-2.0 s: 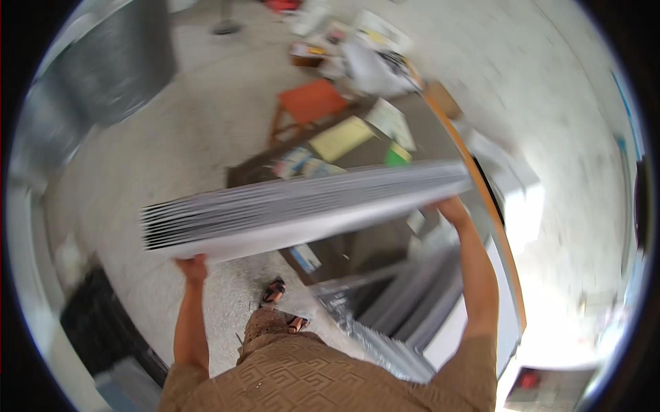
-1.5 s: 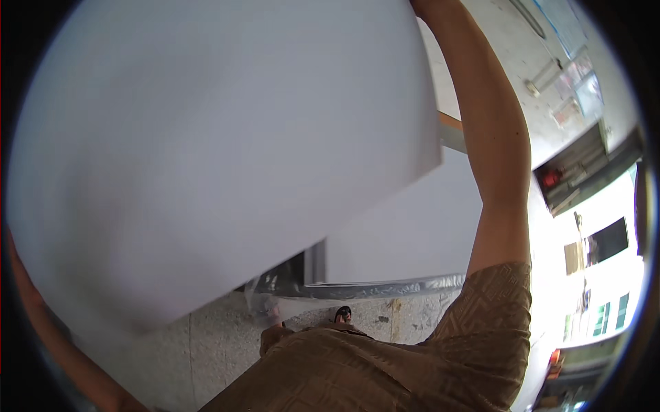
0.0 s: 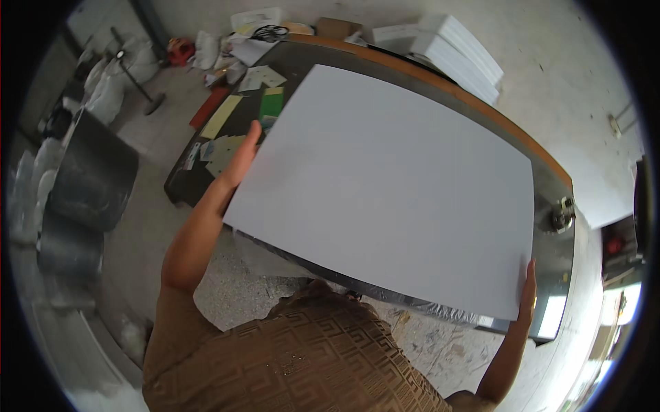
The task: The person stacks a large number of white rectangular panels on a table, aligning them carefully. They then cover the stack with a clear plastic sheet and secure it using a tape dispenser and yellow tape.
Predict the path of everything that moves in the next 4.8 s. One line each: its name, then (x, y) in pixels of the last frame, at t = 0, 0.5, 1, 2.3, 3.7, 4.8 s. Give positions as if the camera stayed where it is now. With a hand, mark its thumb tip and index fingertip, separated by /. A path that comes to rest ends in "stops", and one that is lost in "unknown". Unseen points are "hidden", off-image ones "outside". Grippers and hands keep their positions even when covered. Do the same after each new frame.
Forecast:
stack of white panels: (392, 185) (398, 182) (393, 185) (369, 274) stops
black-faced panel: hidden hidden hidden (481, 84) (410, 176) (407, 188)
left hand: (258, 121)/(294, 140) (240, 217)/(236, 202) (215, 208)/(226, 193) unknown
right hand: (532, 261)/(515, 253) (512, 305)/(528, 288) (516, 302)/(526, 289) unknown

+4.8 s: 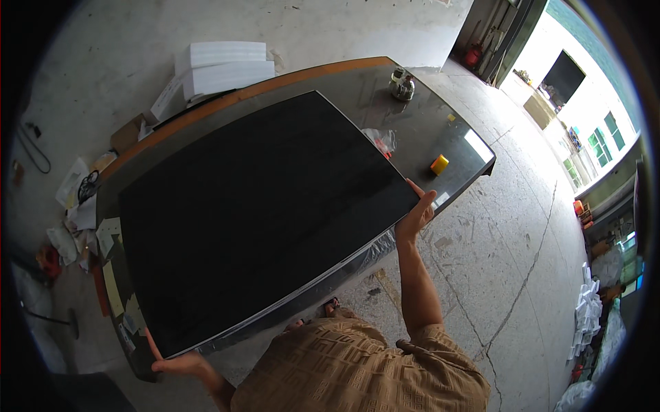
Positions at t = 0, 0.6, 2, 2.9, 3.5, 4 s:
black-faced panel: (253, 211) (275, 210) (236, 207) stops
clear plastic sheet: (320, 293) (320, 293) (381, 273) (351, 319) (268, 246) (253, 283)
left hand: (151, 367)/(149, 325) (148, 362)/(144, 330) (324, 319)/(331, 300) outside/(190, 387) (164, 256)/(174, 261) (181, 364)/(181, 339)
right hand: (435, 191)/(409, 180) (433, 216)/(427, 216) (477, 210)/(475, 218) (505, 180)/(495, 181) (440, 164)/(429, 152) (297, 247)/(276, 197)

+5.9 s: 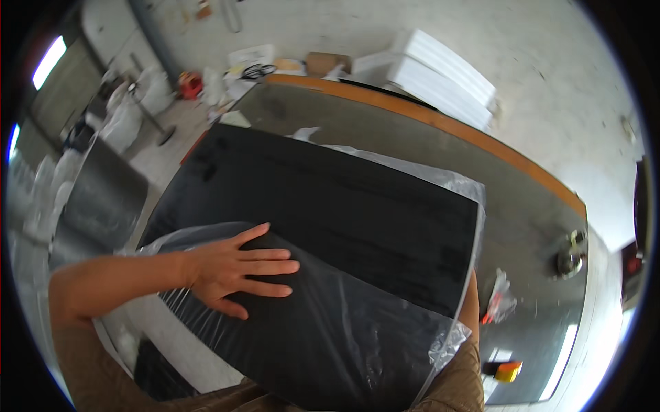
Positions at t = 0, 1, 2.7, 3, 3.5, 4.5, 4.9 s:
clear plastic sheet: (320, 314) (304, 294) (220, 247) (267, 260) (287, 268) (240, 237) (235, 239)
left hand: (249, 318)/(288, 293) (341, 148)/(351, 107) (123, 179)/(128, 165) (191, 250)/(176, 177) (219, 226)/(222, 195) (132, 165)/(133, 161) (127, 221)/(136, 192)
right hand: (445, 226)/(449, 211) (505, 286)/(499, 277) (322, 280)/(326, 261) (319, 280)/(327, 261) (379, 316)/(385, 293) (234, 253)/(242, 224) (228, 248)/(237, 227)

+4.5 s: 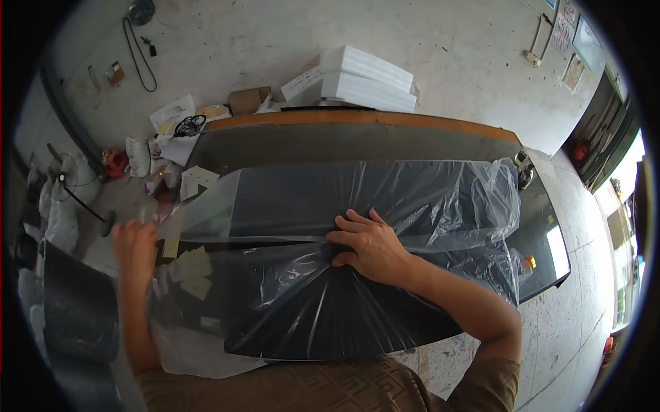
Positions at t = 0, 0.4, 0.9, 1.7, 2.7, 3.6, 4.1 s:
clear plastic sheet: (340, 247) (335, 251) (341, 249) (396, 233) (373, 263) (354, 249) (353, 250)
blue and orange tape dispenser with yellow tape: (528, 264) (528, 264) (528, 264) (528, 264) (516, 276) (383, 175) (402, 291)
left hand: (150, 236)/(150, 231) (186, 300)/(187, 260) (213, 296)/(215, 264) (266, 239)/(271, 218) (245, 251)/(241, 229) (309, 260)/(326, 254) (304, 261)/(317, 253)
right hand: (338, 265)/(333, 236) (334, 262)/(332, 241) (334, 263)/(336, 244) (372, 256)/(367, 221) (527, 279)/(523, 273) (406, 156)/(396, 150) (419, 268)/(396, 258)

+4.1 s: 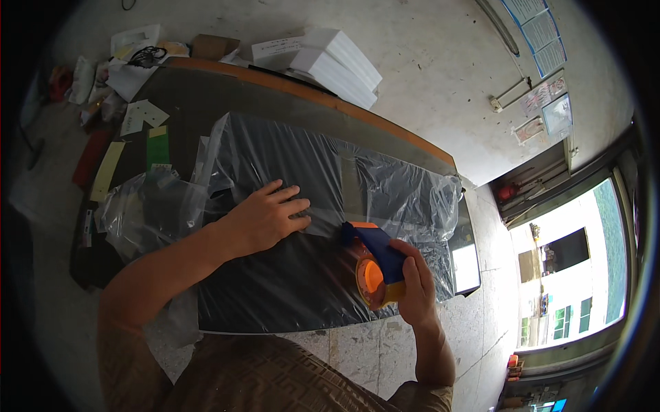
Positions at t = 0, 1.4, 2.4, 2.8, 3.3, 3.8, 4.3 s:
blue and orange tape dispenser with yellow tape: (375, 266) (387, 230) (378, 284) (364, 290) (339, 333) (365, 348) (457, 343)
left hand: (290, 223)/(305, 218) (330, 264)/(346, 225) (314, 259)/(338, 228) (317, 251)/(339, 225) (307, 255)/(332, 230) (190, 191)/(194, 165) (246, 202)/(263, 177)
right hand: (413, 245)/(390, 234) (438, 233)/(421, 219) (418, 303)/(403, 289) (402, 299)/(384, 288) (354, 357)/(348, 347) (392, 350)/(383, 343) (483, 357)/(483, 344)

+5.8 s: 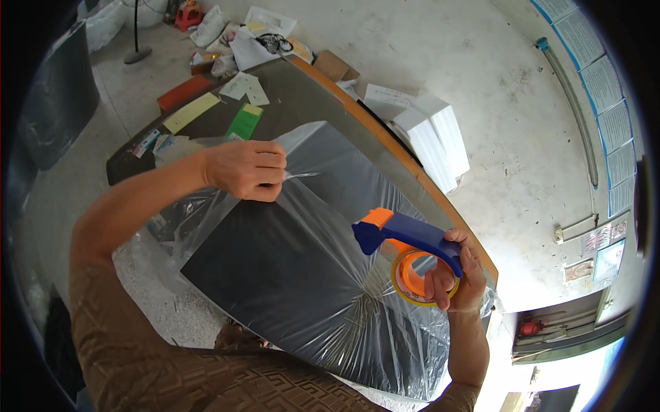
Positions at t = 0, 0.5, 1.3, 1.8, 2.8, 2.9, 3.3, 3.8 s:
clear plastic sheet: (330, 252) (324, 255) (355, 275) stops
blue and orange tape dispenser with yellow tape: (410, 253) (339, 246) (423, 311) (474, 355) (483, 367) (481, 368) (488, 351) (479, 369)
left hand: (275, 178)/(268, 180) (258, 188)/(255, 184) (342, 231)/(357, 192) (347, 281)/(356, 242) (405, 352)/(420, 309) (403, 352)/(419, 310) (398, 349)/(418, 309) (408, 351)/(420, 308)
right hand: (467, 250)/(448, 234) (380, 246)/(354, 242) (433, 288)/(411, 291) (473, 328)/(458, 330) (459, 343)/(460, 348) (456, 345)/(457, 348) (454, 339)/(460, 336) (495, 332)/(484, 331)

